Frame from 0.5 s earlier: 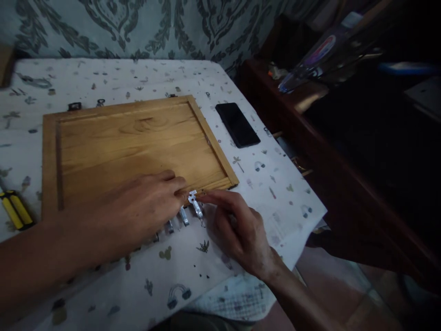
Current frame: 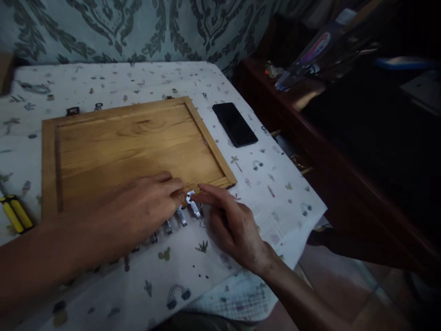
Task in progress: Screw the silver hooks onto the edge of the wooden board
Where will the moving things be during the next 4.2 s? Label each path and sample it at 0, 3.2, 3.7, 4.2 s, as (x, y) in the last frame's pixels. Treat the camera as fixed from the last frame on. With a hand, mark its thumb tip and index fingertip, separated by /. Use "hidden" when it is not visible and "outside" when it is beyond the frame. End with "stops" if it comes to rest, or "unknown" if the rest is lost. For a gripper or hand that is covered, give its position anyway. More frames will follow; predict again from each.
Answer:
yellow and black screwdriver: (14, 211) (14, 211) (263, 280) (296, 164)
silver hook rail: (153, 234) (123, 235) (128, 235) (122, 251)
left hand: (170, 215)/(184, 210) (157, 201)/(161, 206) (163, 199)/(169, 208) (177, 203)/(182, 210)

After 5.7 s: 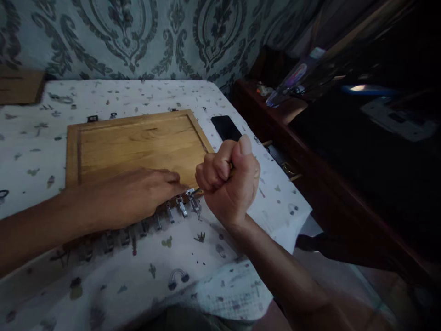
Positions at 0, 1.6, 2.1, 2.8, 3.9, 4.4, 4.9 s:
left hand: (170, 192)/(186, 200) (31, 162)/(46, 157) (59, 160)/(53, 153) (61, 124)/(51, 114) unknown
right hand: (247, 120)/(226, 183) (254, 126)/(223, 180) (235, 128)/(220, 182) (241, 134)/(218, 183) (250, 135)/(224, 180) (261, 131)/(224, 179) (248, 135)/(221, 182)

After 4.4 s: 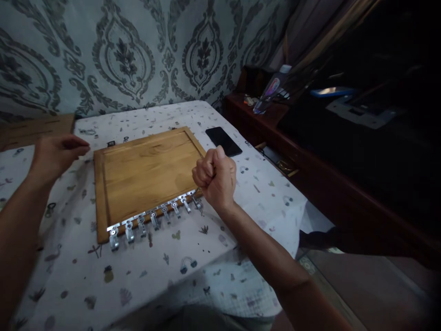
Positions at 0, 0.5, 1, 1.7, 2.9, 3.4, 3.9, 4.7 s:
left hand: (89, 146)/(90, 146) (193, 185)/(191, 188) (196, 192)/(196, 196) (197, 194)/(195, 195) (193, 194)/(193, 196) (195, 189)/(192, 192) (193, 192)/(190, 195) (174, 194)/(189, 197)
right hand: (220, 140)/(212, 175) (217, 143)/(210, 177) (220, 144)/(209, 178) (223, 145)/(210, 179) (223, 146)/(209, 180) stops

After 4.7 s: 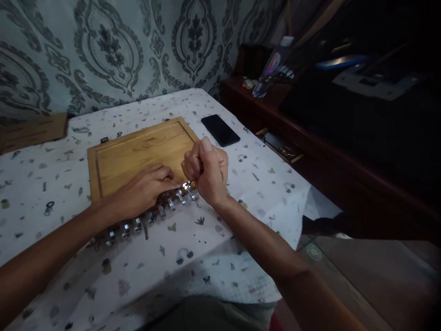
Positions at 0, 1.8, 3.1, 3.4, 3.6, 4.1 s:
yellow and black screwdriver: hidden (192, 171) (180, 172) (178, 160) (181, 162) (187, 155)
silver hook rail: (150, 213) hidden (145, 220) stops
right hand: (202, 132)/(199, 172) (219, 107)/(205, 153) (166, 136)/(172, 152) (176, 135)/(167, 147) (176, 142)/(174, 141) (192, 136)/(178, 128)

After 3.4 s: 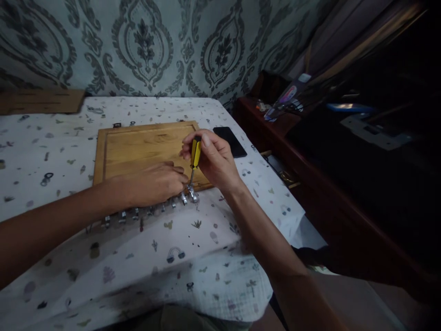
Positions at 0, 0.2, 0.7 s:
right hand: (201, 134)/(187, 143) (199, 141)/(195, 140) (214, 139)/(200, 128)

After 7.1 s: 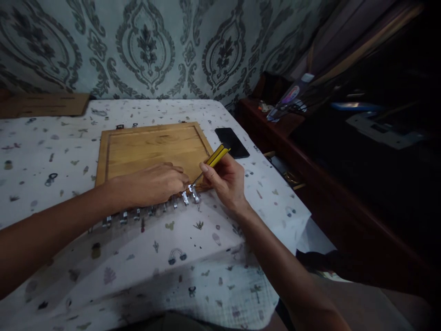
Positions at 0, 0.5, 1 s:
yellow and black screwdriver: (212, 162) (231, 171) (234, 182)
right hand: (199, 162)/(208, 167) (223, 174)/(227, 165) (234, 169)/(233, 163)

